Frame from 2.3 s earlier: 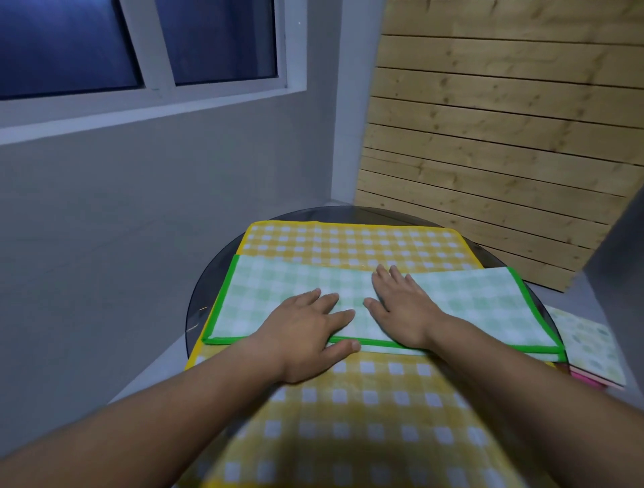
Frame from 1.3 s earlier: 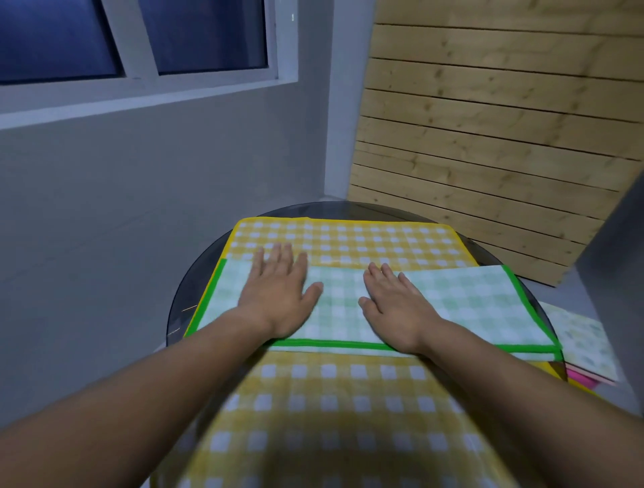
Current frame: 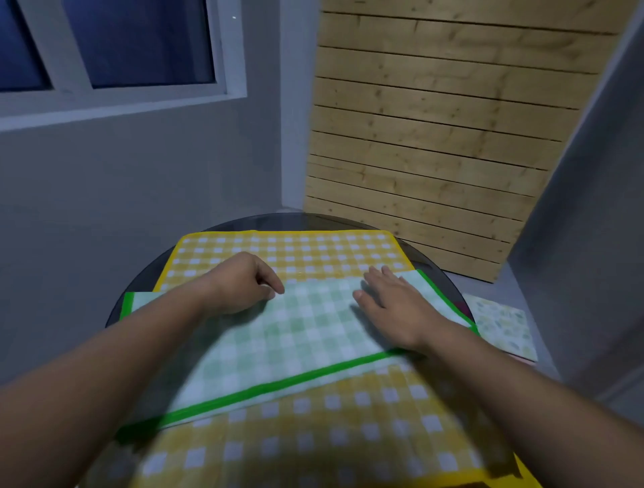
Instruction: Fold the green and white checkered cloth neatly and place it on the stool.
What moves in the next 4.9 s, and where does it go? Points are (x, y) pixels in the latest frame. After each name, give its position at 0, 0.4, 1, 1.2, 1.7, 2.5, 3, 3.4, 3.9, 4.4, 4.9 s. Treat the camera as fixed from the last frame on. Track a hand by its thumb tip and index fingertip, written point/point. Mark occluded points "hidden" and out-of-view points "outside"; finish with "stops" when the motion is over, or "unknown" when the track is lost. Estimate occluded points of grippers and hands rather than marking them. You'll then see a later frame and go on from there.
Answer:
green and white checkered cloth: (307, 332) (279, 331) (299, 340) (303, 346) (303, 347) (299, 339) (320, 288) (304, 287) stops
left hand: (273, 288)/(282, 290) (242, 322)/(238, 305) outside/(306, 445) outside/(308, 476) outside/(313, 471) (306, 460)/(302, 444) (297, 244)/(296, 245) (277, 295)/(242, 268) (274, 313)/(267, 292) (275, 326)/(263, 300) (282, 326)/(277, 296)
right hand: (357, 290)/(362, 276) (300, 367)/(299, 356) outside/(324, 437) outside/(331, 479) outside/(337, 487) (336, 428)/(340, 428) (346, 314)/(341, 293) (342, 309)/(350, 288) (343, 306)/(342, 303) stops

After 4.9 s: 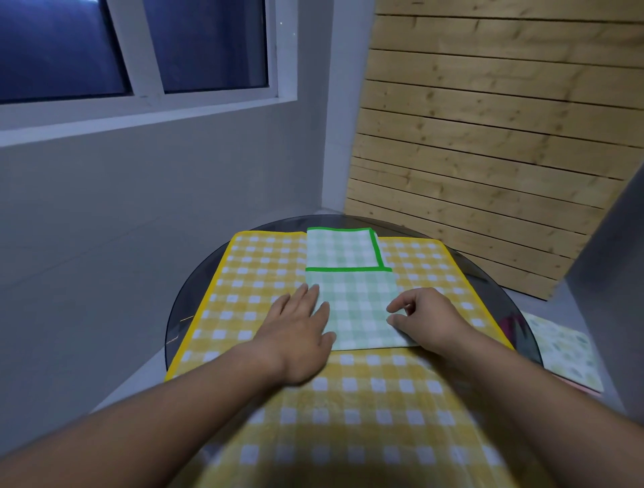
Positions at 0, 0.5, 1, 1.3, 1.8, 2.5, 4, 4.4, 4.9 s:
green and white checkered cloth: (350, 289) (350, 289) (350, 289) (350, 289) (349, 287) (372, 296) (345, 295) stops
left hand: (332, 327)/(326, 297) (339, 336)/(329, 297) (338, 337)/(328, 298) (343, 351)/(338, 328) (345, 339)/(334, 329) (340, 284)/(339, 287) (313, 311)/(309, 274) (330, 313)/(310, 284) (332, 316)/(330, 284)
right hand: (387, 311)/(388, 307) (351, 333)/(361, 298) (390, 334)/(390, 301) (378, 353)/(378, 342) (384, 331)/(380, 333) (414, 309)/(414, 297) (381, 318)/(387, 299) (380, 316)/(384, 302) (380, 318)/(380, 300)

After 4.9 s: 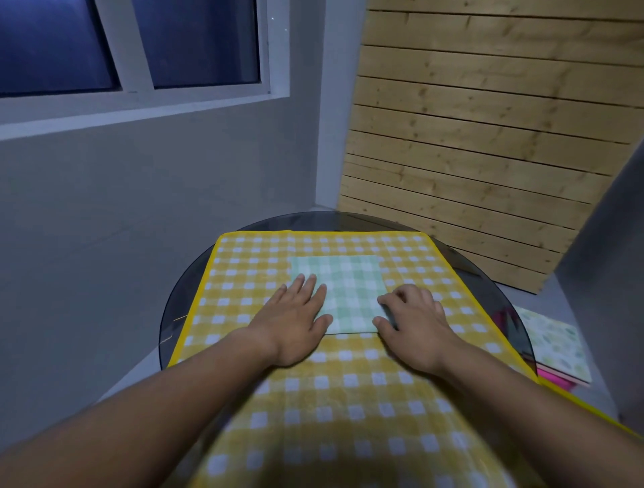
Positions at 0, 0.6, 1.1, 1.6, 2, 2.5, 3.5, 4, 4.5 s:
green and white checkered cloth: (340, 294) (340, 294) (340, 293) (342, 291) (421, 280) (640, 296) (552, 334) (550, 337) (563, 336)
left hand: (328, 312)/(325, 280) (329, 315)/(322, 284) (316, 295)/(284, 268) (310, 295)/(297, 287) (375, 277)/(365, 265) (584, 285)/(564, 273) (541, 334)/(511, 319) (537, 339)/(514, 327) (561, 322)/(522, 309)
right hand: (375, 313)/(375, 295) (380, 311)/(380, 286) (381, 274)/(394, 268) (382, 293)/(386, 294) (473, 298)/(481, 278) outside (582, 352)/(584, 350) (584, 353)/(586, 354) (602, 343)/(605, 346)

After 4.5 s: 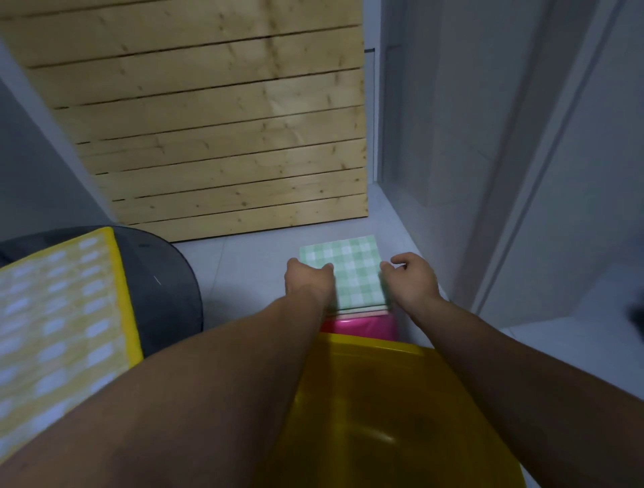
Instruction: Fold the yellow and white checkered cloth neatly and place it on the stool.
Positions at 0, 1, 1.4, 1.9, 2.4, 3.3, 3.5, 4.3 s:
yellow and white checkered cloth: (50, 332) (62, 402) (65, 379) (37, 397) outside outside outside outside

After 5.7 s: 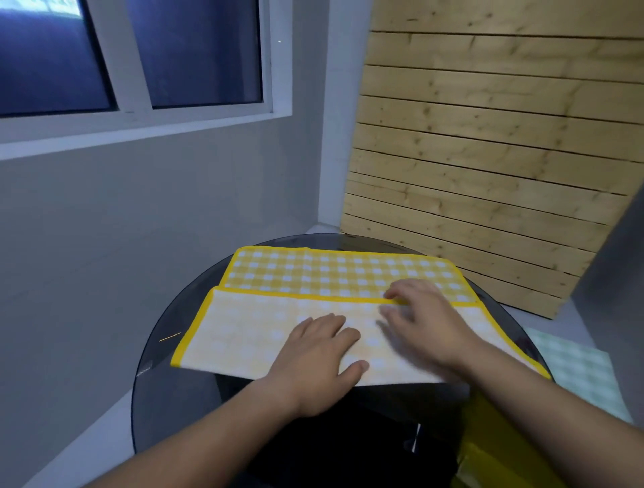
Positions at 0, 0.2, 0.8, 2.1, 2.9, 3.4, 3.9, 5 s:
yellow and white checkered cloth: (347, 310) (347, 310) (347, 310) (347, 310) (347, 310) (347, 310) (329, 308) (355, 347)
left hand: (362, 358)/(357, 333) (359, 355)/(358, 332) (319, 370)/(315, 327) (345, 356)/(339, 318) (347, 329)/(332, 327) (341, 329)/(330, 313) (341, 330)/(330, 311) (335, 362)/(333, 330)
right hand: (383, 307)/(384, 297) (362, 361)/(363, 336) (364, 367)/(365, 334) (363, 367)/(369, 329) (457, 328)/(459, 313) (351, 257)/(358, 251) (339, 255)/(351, 250) (361, 336)/(367, 340)

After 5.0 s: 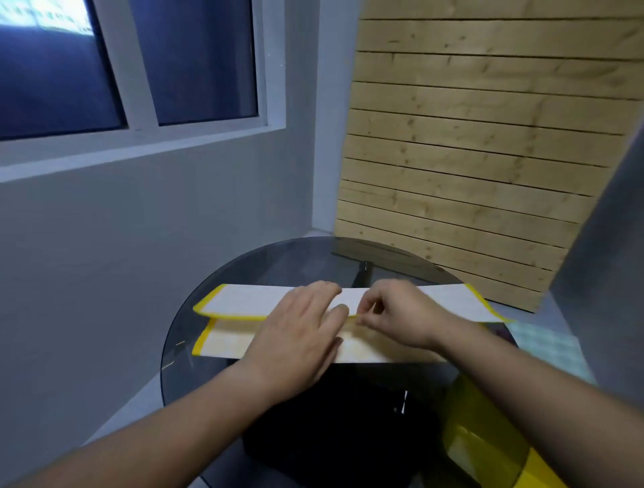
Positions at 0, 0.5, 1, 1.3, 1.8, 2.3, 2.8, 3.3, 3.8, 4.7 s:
yellow and white checkered cloth: (350, 320) (353, 326) (345, 338) (345, 338) (345, 338) (345, 338) (345, 338) (341, 339) (341, 378) (359, 430)
left hand: (334, 339)/(332, 314) (329, 360)/(334, 327) (327, 365)/(334, 333) (329, 380)/(332, 346) (322, 323)/(311, 295) (310, 318)/(303, 290) (330, 330)/(322, 301) (325, 327)/(309, 301) (320, 382)/(282, 365) outside/(371, 474)
right hand: (356, 320)/(361, 322) (359, 356)/(362, 361) (358, 346)/(361, 352) (340, 332)/(341, 305) (345, 328)/(341, 304) (346, 330)/(343, 304) (423, 315)/(432, 294) (407, 304)/(414, 286) (349, 413)/(349, 405) outside

